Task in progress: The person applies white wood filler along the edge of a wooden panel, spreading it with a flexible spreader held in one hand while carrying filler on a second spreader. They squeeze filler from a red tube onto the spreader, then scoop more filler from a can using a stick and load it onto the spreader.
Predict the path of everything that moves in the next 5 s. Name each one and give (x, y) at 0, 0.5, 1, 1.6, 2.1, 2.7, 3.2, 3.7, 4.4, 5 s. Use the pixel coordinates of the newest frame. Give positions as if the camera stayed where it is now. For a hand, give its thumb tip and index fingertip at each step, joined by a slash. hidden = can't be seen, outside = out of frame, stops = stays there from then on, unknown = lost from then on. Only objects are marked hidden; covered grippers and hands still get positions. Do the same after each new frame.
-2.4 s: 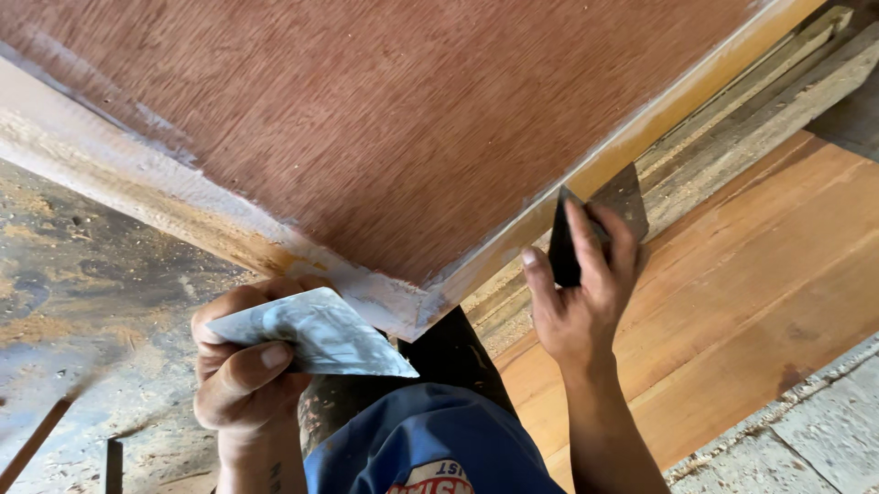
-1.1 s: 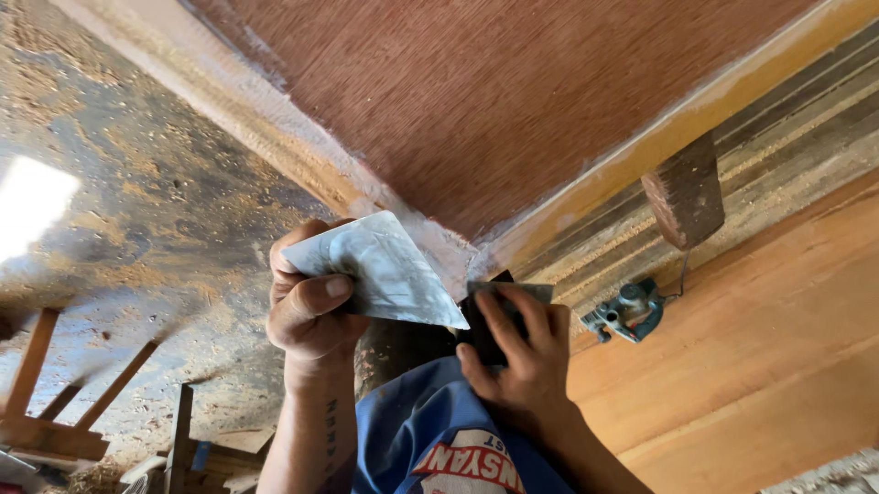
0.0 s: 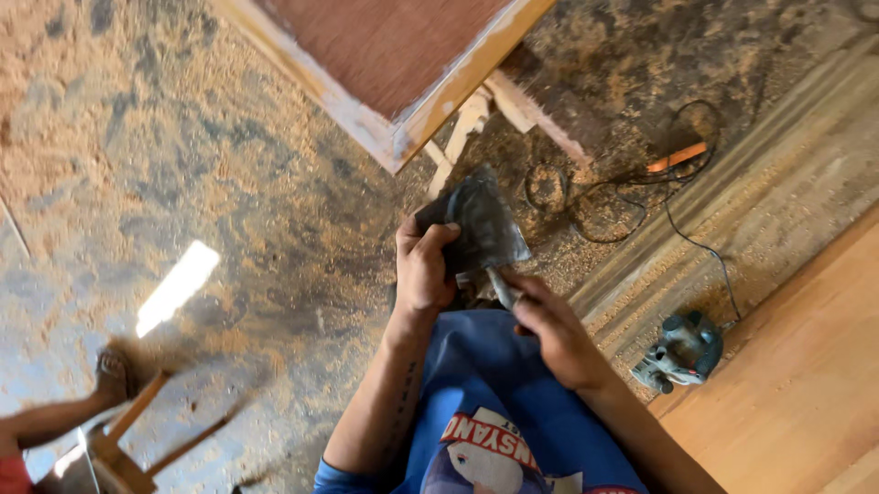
metal filler spreader: (474, 222) (558, 241) (650, 161) (850, 130) outside outside outside outside outside outside
dark metal filler spreader: (501, 288) (593, 285) (727, 261) outside outside outside outside outside outside outside
left hand: (455, 229)/(461, 209) (540, 220)/(563, 197) (607, 144)/(612, 135) (810, 170)/(822, 148) (866, 78)/outside outside outside outside outside outside
right hand: (524, 302)/(507, 274) (616, 249)/(610, 255) (734, 263)/(740, 267) outside outside outside outside outside outside outside

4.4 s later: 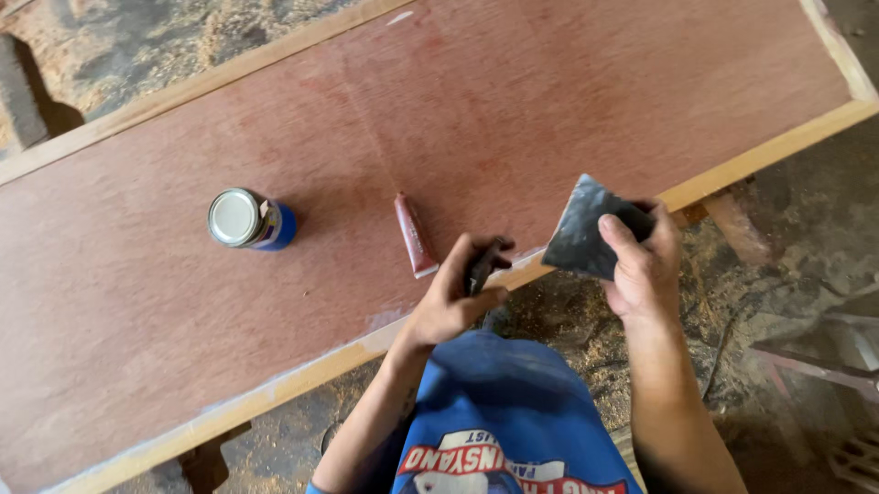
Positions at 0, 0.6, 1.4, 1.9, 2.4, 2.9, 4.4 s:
metal filler spreader: (481, 265) (508, 255) (462, 271) (361, 304) (359, 325) (360, 319) (310, 298)
dark metal filler spreader: (591, 231) (588, 310) (675, 396) (599, 302) (615, 304) (542, 289) (631, 334)
left hand: (509, 296)/(506, 244) (528, 318)/(519, 232) (470, 308)/(454, 252) (378, 307)/(365, 294) (373, 314)/(364, 307) (373, 320)/(364, 308) (426, 241)/(391, 226)
right hand: (613, 224)/(620, 214) (583, 286)/(584, 266) (664, 365)/(683, 356) (597, 302)/(610, 287) (617, 320)/(611, 291) (535, 273)/(539, 269) (642, 338)/(645, 320)

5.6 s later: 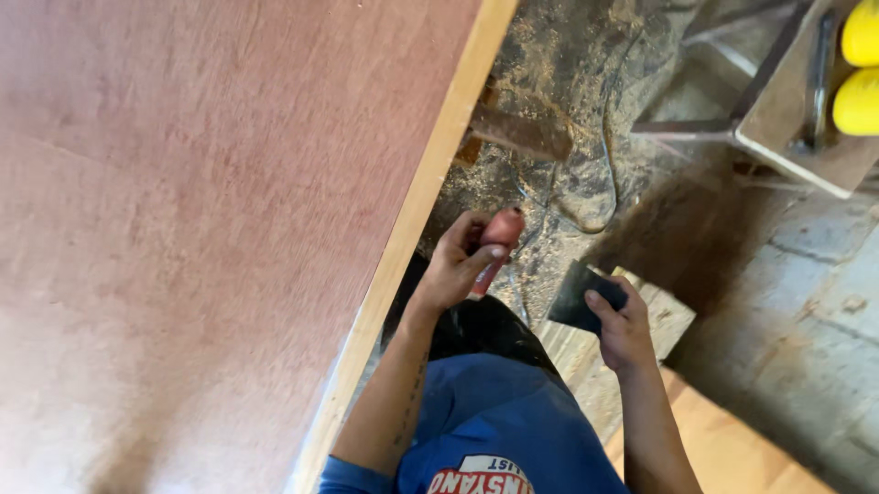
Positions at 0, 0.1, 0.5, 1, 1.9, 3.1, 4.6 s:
dark metal filler spreader: (585, 298) (603, 281) (579, 152) (551, 128) (550, 121) (551, 110) (548, 131)
red tube: (494, 250) (499, 228) (530, 146) (535, 132) (538, 113) (536, 108) (543, 114)
left hand: (499, 249)/(495, 227) (506, 221)/(499, 200) (536, 160)/(520, 159) (524, 141)/(522, 138) (533, 123)/(533, 128) (534, 126)/(529, 125) (555, 132)/(540, 132)
right hand: (589, 295)/(595, 283) (605, 275)/(610, 267) (578, 148)/(581, 133) (549, 129)/(542, 119) (554, 118)/(540, 115) (549, 111)/(545, 109) (548, 129)/(531, 122)

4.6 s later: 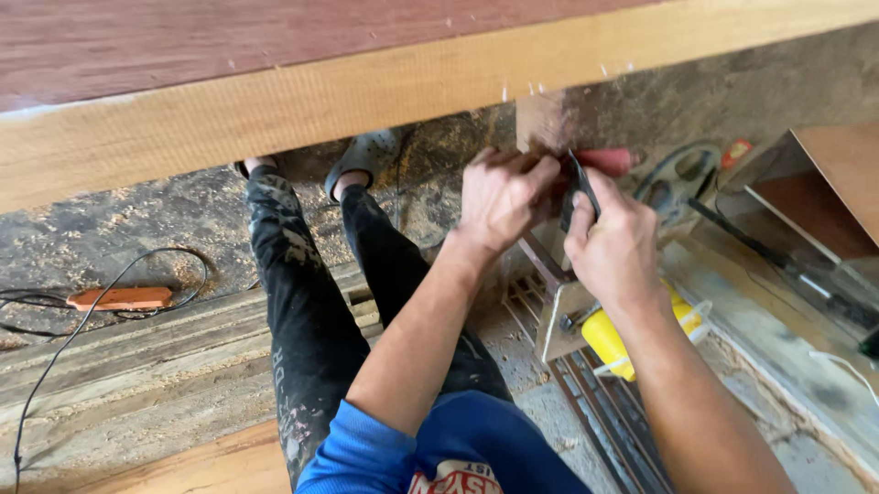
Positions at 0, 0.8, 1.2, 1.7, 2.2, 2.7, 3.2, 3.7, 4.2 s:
dark metal filler spreader: (578, 191) (599, 192) (604, 204) (597, 227) (590, 214) (595, 219) (589, 217) (592, 197) (581, 201)
red tube: (577, 163) (577, 155) (583, 164) (573, 185) (564, 185) (569, 186) (569, 187) (569, 187) (571, 179)
left hand: (558, 189)/(552, 173) (545, 188)/(542, 182) (564, 189)/(566, 167) (562, 217)/(565, 196) (564, 226)/(570, 200) (569, 215)/(568, 201) (568, 230)/(573, 209) (570, 229)/(576, 214) (567, 220)/(572, 202)
right hand: (581, 189)/(577, 162) (595, 196)/(596, 173) (605, 206)/(612, 192) (598, 230)/(607, 213) (589, 224)/(598, 212) (593, 228)/(610, 216) (590, 228)/(605, 221) (591, 214)/(603, 194) (578, 213)/(596, 206)

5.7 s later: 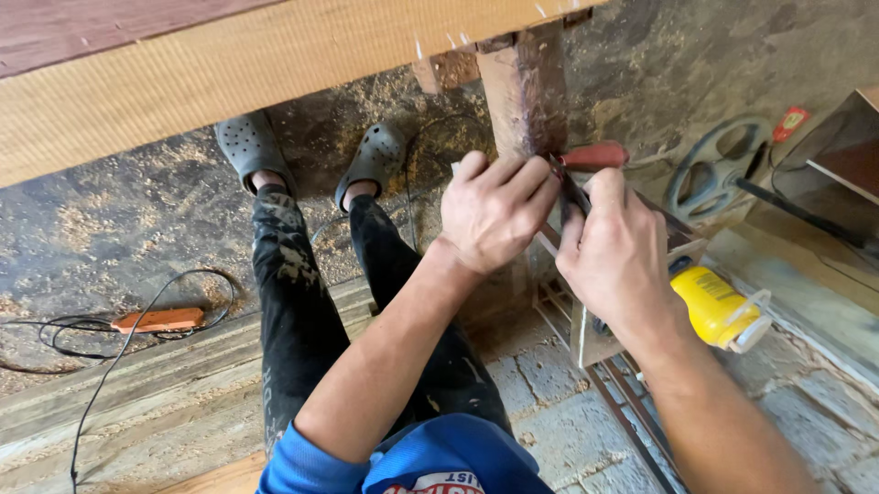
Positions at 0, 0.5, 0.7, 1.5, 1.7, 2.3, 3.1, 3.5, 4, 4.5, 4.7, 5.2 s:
dark metal filler spreader: (571, 193) (558, 195) (567, 202) (560, 202) (560, 197) (561, 193) (534, 181) (534, 188) (551, 186) (548, 203) (557, 250) (547, 362)
red tube: (556, 162) (544, 142) (544, 160) (540, 177) (541, 177) (545, 176) (527, 172) (527, 188) (454, 198) (449, 189) (422, 222) (474, 289)
left hand: (542, 198)/(543, 186) (535, 201)/(536, 186) (534, 201)/(532, 190) (543, 223)/(547, 205) (545, 221)/(548, 204) (528, 192)/(530, 182) (502, 186)/(499, 181) (505, 209)/(506, 197) (463, 187)/(458, 184) (446, 171)/(434, 166) (411, 212)/(411, 190) (478, 306)/(484, 273)
right hand: (572, 209)/(587, 184) (563, 216)/(576, 200) (569, 218)/(586, 213) (558, 215)/(574, 206) (559, 212)/(572, 194) (560, 212)/(577, 188) (538, 203)/(555, 190) (542, 209)/(550, 194) (554, 197)/(569, 173) (544, 208)/(557, 195) (558, 248)/(575, 239) (550, 375)/(557, 364)

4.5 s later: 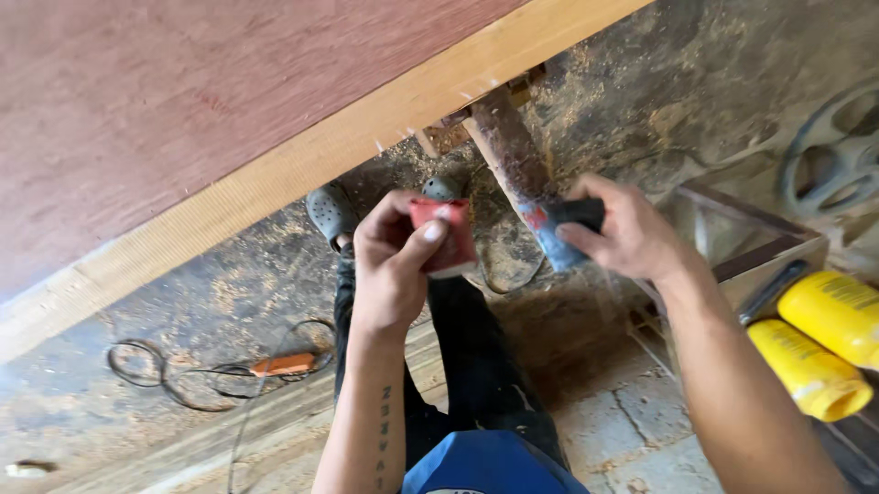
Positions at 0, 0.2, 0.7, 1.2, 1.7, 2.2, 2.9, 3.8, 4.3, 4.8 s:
dark metal filler spreader: (560, 231) (581, 274) (606, 390) (660, 392) (638, 327) (528, 274) (509, 286) (675, 351) (699, 340) hidden
red tube: (444, 236) (433, 265) (512, 319) (682, 326) (684, 324) (684, 324) (684, 324) (684, 324) (684, 324) hidden
nozzle half of red tube: (526, 30) (526, 30) (526, 30) (526, 30) (526, 30) (533, 38) (556, 53) (685, 301) (700, 308) hidden
left hand: (436, 223)/(431, 219) (420, 258)/(424, 240) (517, 334)/(522, 303) (690, 339)/(690, 309) (568, 140)/(554, 139) (579, 17)/(557, 24) (573, 62)/(572, 36) (674, 304)/(669, 287) (644, 293)/(633, 277) (556, 314)/(532, 300)
right hand: (557, 236)/(571, 222) (582, 272)/(601, 261) (611, 404)/(622, 392) (662, 397)/(670, 391) (640, 338)/(648, 337) (531, 280)/(536, 272) (513, 297)/(515, 287) (680, 347)/(679, 344) (698, 352)/(702, 356) (509, 377)/(523, 326)

